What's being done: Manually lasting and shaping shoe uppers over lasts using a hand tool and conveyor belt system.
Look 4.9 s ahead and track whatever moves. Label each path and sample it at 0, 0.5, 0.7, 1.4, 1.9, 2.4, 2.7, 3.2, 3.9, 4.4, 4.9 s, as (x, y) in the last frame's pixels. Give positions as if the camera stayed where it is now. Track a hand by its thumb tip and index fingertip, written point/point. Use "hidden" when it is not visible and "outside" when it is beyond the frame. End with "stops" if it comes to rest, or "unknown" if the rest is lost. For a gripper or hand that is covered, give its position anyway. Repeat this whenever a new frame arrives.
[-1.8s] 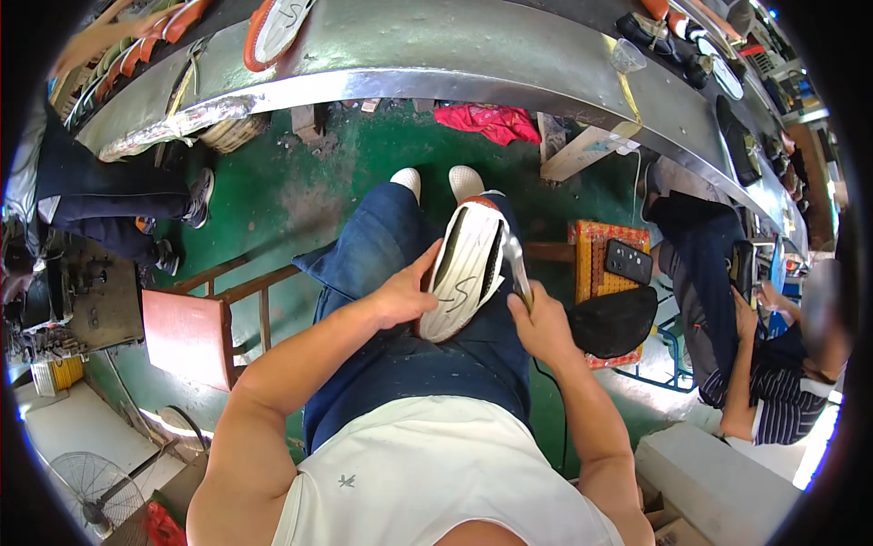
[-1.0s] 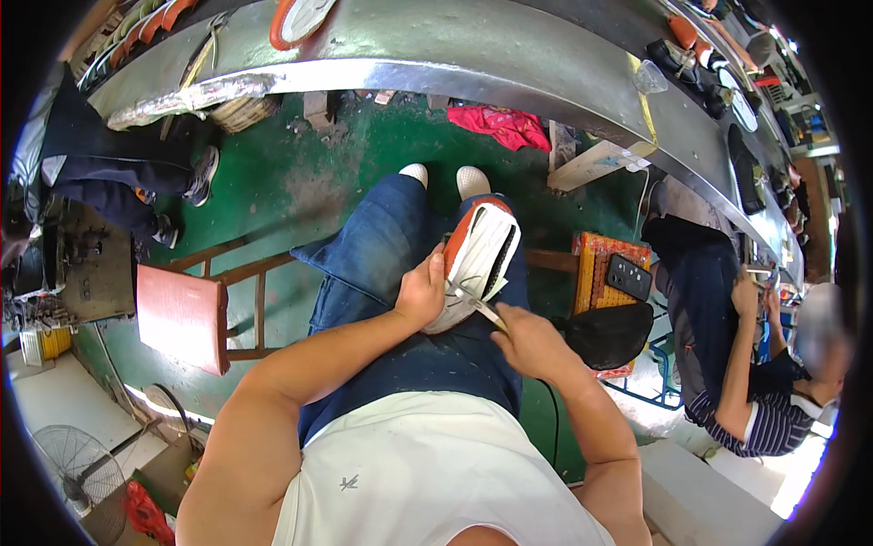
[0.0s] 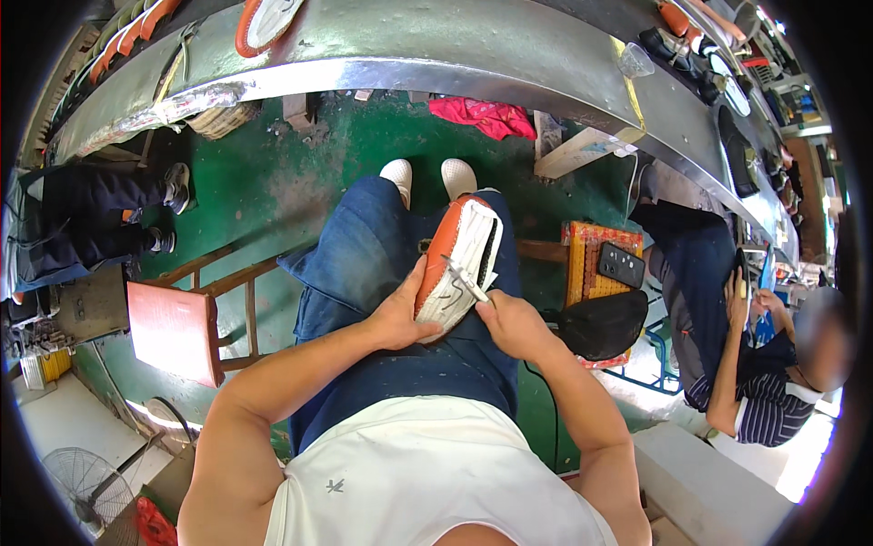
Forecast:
metal lasting pliers: (471, 285) (523, 294) (505, 305) (476, 311) (485, 290) (513, 264) (483, 251) (484, 325) (503, 278) (501, 274) (502, 256)
orange shoe on last, marked S: (458, 268) (457, 272) (458, 281) (461, 282) (466, 278) (475, 279) (470, 280) (456, 284) (468, 284) (530, 72) outside
left hand: (438, 313)/(418, 253) (485, 236)/(467, 211) (439, 291)/(435, 273) (441, 278)/(441, 256) (452, 287)/(445, 241) (451, 288)/(469, 254) (449, 291)/(461, 251) (457, 286)/(452, 247) (443, 322)/(431, 262) (428, 142)/(432, 104) outside
right hand: (486, 307)/(492, 301) (514, 327)/(510, 318) (508, 346)/(506, 328) (476, 335)/(483, 323) (477, 319)/(475, 319) (511, 287)/(503, 300) (493, 270)/(499, 285) (493, 349)/(503, 344) (511, 306)/(506, 311) (511, 283)/(492, 296) (520, 269)/(495, 284)

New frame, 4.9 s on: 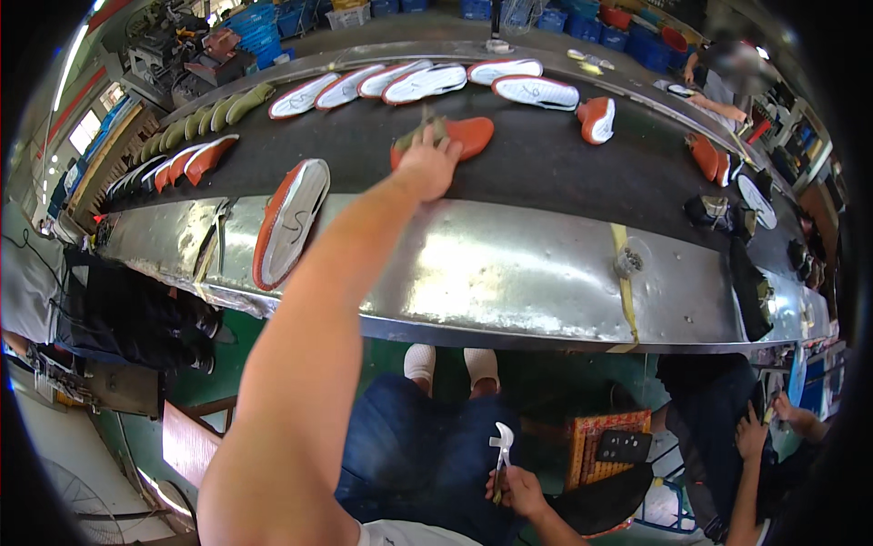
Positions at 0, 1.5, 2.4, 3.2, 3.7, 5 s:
metal lasting pliers: (502, 456) (460, 476) (465, 476) (481, 440) (503, 471) (484, 483)
orange shoe on last, marked S: (447, 142) (397, 331) stops
orange shoe on last, marked S: (291, 222) (423, 474) (433, 474) (437, 465) (455, 469) (466, 465)
left hand: (459, 169)/(477, 150) (425, 461)/(434, 425) (438, 454)/(446, 420) (416, 455)/(418, 429) (422, 500)/(446, 447) (446, 476)/(453, 451)
right hand: (516, 469)/(494, 478) (452, 504)/(452, 499) (467, 503)/(473, 491) (446, 465)/(473, 455) (485, 500)/(496, 487) (486, 503)/(498, 489)

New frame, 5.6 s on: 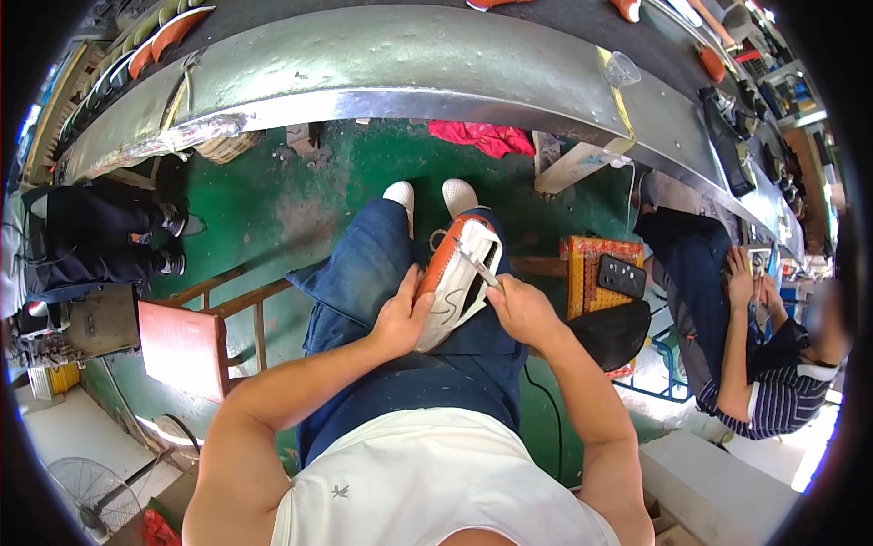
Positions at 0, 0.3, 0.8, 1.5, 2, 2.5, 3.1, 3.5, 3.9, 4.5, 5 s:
metal lasting pliers: (483, 270) (477, 298) (528, 299) (468, 305) (490, 315) (505, 282) (470, 332) (469, 350) (476, 350) (516, 306) (468, 339)
orange shoe on last, marked S: (458, 281) (461, 280) (451, 260) (442, 299) (449, 299) (445, 299) (447, 299) (452, 302) (456, 302) (448, 283) (438, 148)
left hand: (432, 300)/(423, 264) (439, 326)/(425, 263) (470, 249)/(454, 204) (433, 269)/(442, 265) (467, 281)/(454, 261) (468, 290)/(453, 270) (466, 288)/(461, 271) (455, 313)/(437, 266) (441, 338)/(421, 281) (430, 303)/(439, 262) (394, 135)/(460, 140)
right hand: (488, 292)/(498, 288) (487, 321)/(492, 318) (519, 324)/(513, 319) (483, 337)/(493, 327) (503, 341)/(490, 339) (509, 309)/(515, 316) (484, 357)/(492, 335) (487, 375)/(499, 366) (497, 372)/(509, 366) (520, 323)/(504, 333) (494, 321)/(507, 289)

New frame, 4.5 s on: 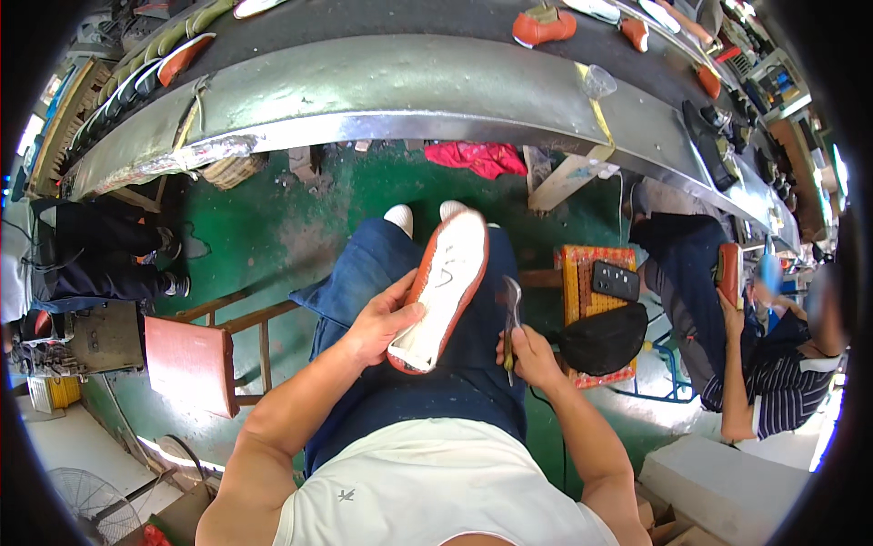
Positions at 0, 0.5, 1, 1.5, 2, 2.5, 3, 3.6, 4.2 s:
metal lasting pliers: (511, 319) (467, 354) (467, 354) (467, 354) (467, 354) (467, 354) (467, 354) (467, 354) (472, 346)
orange shoe on last, marked S: (439, 289) (420, 164) (410, 164) (436, 118) (521, 19) (534, 23) stops
orange shoe on last, marked N: hidden outside outside outside outside outside outside (358, 40) (356, 80)
orange shoe on last, marked N: hidden outside outside outside outside outside outside (299, 34) (299, 59)
left hand: (423, 307)/(431, 272) (383, 154)/(441, 156) (380, 156)/(424, 143) (390, 113)/(437, 115) (512, 10)/(506, 18) outside outside (322, 86)/(306, 50) (376, 71)/(353, 20)
right hand: (513, 328)/(499, 340) (482, 317)/(491, 285) (411, 181)/(398, 171) (517, 152)/(498, 143) (623, 133)/(630, 126) (624, 132)/(630, 127) (626, 134)/(631, 130) (505, 275)/(515, 263) (501, 365)/(483, 344)

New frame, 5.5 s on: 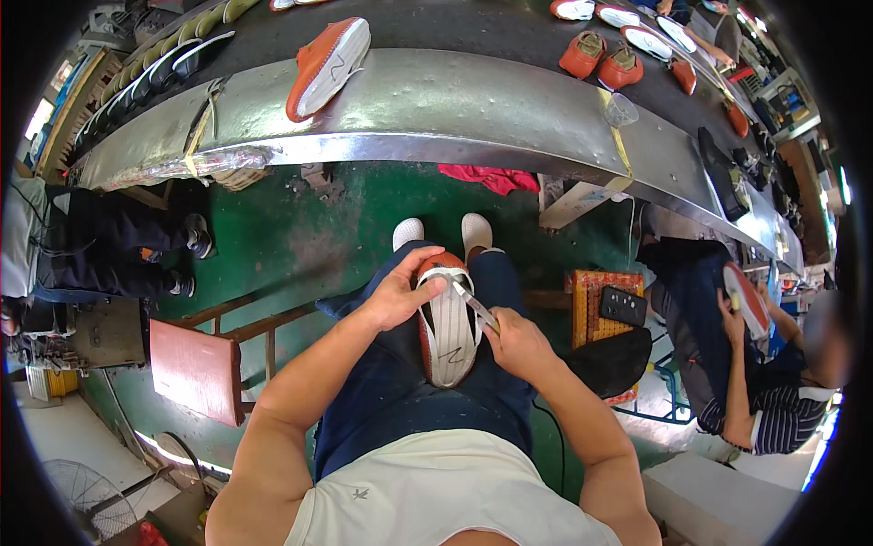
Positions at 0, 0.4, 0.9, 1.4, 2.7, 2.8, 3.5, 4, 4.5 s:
metal lasting pliers: (477, 307) (486, 291) (483, 298) (521, 315) (507, 314) (508, 289) (531, 334) (509, 350) (482, 341)
orange shoe on last, marked N: (447, 321) (446, 320) (446, 317) (472, 324) (471, 313) (472, 312) (478, 306) (466, 333) (462, 333)
left hand: (442, 279)/(444, 253) (441, 276)/(442, 253) (427, 310)/(416, 275) (449, 344)/(454, 286) (463, 327)/(469, 294) (467, 328)/(471, 293) (443, 354)/(442, 291) (463, 339)/(460, 304) (439, 316)/(453, 305)
right hand: (483, 328)/(491, 318) (490, 322)/(492, 328) (465, 326)/(481, 318) (511, 355)/(519, 344) (513, 338)/(520, 331) (507, 321)/(516, 317) (522, 356)/(519, 354) (516, 383)/(515, 363) (493, 369)/(504, 361)

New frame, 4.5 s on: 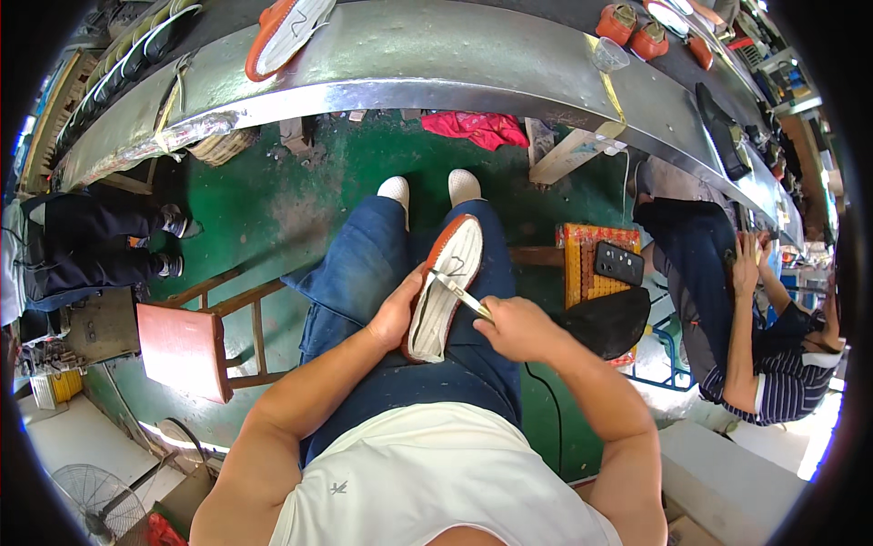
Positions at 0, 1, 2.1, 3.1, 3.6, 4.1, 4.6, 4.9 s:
metal lasting pliers: (467, 298) (498, 283) (458, 328) (464, 315) (472, 343) stops
orange shoe on last, marked N: (443, 288) (448, 285) (446, 289) (457, 287) (454, 147) (465, 140) (462, 48) outside
left hand: (418, 271)/(434, 260) (445, 284)/(460, 253) (453, 288)/(446, 264) (440, 324)/(429, 274) (412, 140)/(475, 151) (418, 142)/(483, 145) (422, 37)/(479, 47) outside
right hand: (479, 328)/(491, 318) (500, 292)/(488, 307) (469, 355)/(483, 338) (481, 341)/(486, 343) (491, 312)/(506, 273) (464, 239)/(476, 219) (516, 208)/(519, 195) (515, 284)/(517, 281)

